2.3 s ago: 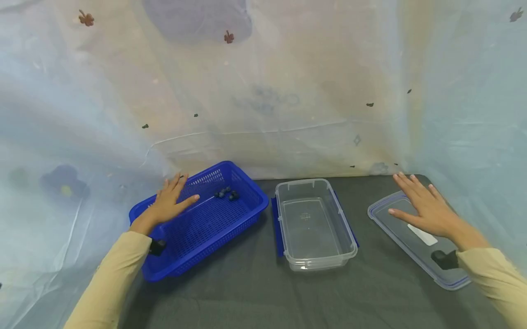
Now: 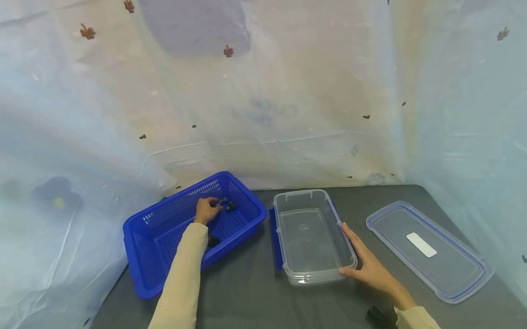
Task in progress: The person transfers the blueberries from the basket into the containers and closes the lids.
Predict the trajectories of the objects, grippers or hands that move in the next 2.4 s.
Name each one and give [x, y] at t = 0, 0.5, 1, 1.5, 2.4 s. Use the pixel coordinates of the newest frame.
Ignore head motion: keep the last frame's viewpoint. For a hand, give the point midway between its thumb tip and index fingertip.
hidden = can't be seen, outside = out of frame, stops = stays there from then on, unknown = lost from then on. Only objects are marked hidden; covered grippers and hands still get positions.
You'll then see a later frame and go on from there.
blueberry: hidden [219, 207] [220, 208] [221, 202] [229, 182]
left hand: [214, 205] [213, 208] [213, 209] [213, 202] [225, 183]

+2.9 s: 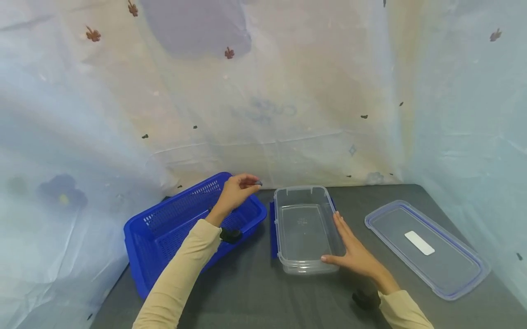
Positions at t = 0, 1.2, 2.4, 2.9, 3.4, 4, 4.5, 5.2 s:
blueberry: [259, 183] [319, 194] [322, 212] stops
left hand: [256, 185] [315, 195] [317, 206] [313, 183] [276, 176] [227, 177] [216, 193] [223, 211]

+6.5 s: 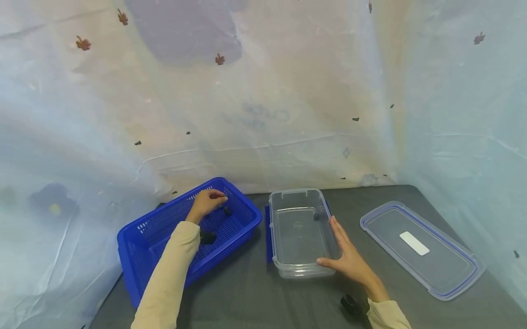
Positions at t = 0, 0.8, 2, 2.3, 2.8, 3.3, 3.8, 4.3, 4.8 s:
blueberry: [226, 197] [258, 181] [306, 207] [307, 216] stops
left hand: [221, 198] [254, 184] [304, 208] [305, 217] [304, 221] [308, 210] [311, 203] [302, 197] [265, 185]

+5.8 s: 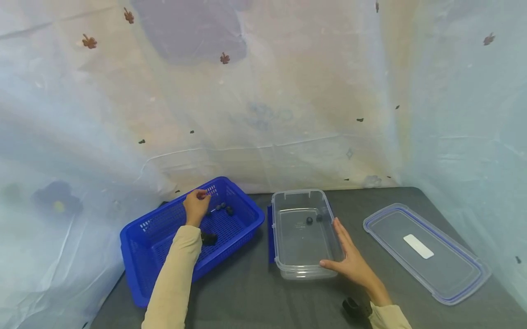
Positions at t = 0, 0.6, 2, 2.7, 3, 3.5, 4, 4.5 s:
blueberry: [208, 214] [208, 213] [206, 213] [214, 195] [216, 192] [237, 187] [272, 179] [301, 182]
left hand: [203, 194] [201, 209] [201, 212] [207, 195] [212, 192] [234, 187] [269, 178] [299, 182]

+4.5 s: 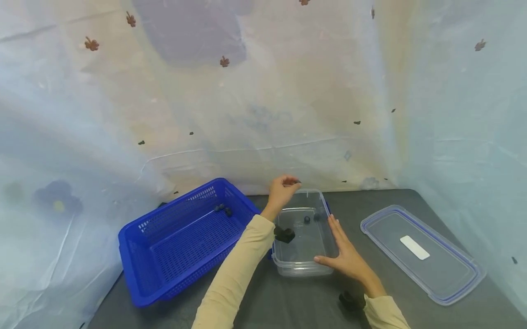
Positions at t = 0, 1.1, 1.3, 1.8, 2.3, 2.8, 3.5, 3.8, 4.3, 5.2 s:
blueberry: [299, 183] [300, 211] [302, 217] stops
left hand: [297, 183] [297, 214] [299, 217] [299, 214] [299, 191] [276, 174] [227, 175] [218, 186] [220, 206] [225, 215]

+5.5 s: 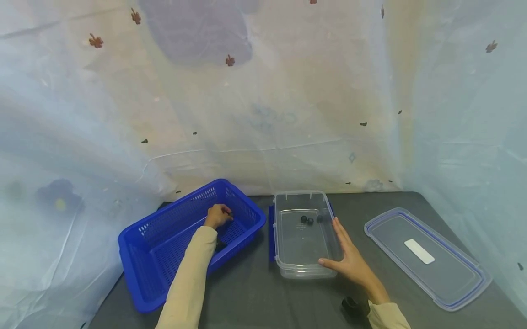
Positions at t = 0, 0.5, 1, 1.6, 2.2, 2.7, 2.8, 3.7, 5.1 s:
blueberry: [231, 218] [230, 215] [229, 200] [247, 180] [289, 179] [312, 195] [315, 199] [321, 227] [323, 231]
left hand: [226, 218] [226, 215] [224, 201] [242, 181] [284, 180] [309, 197] [312, 201] [317, 226] [306, 191]

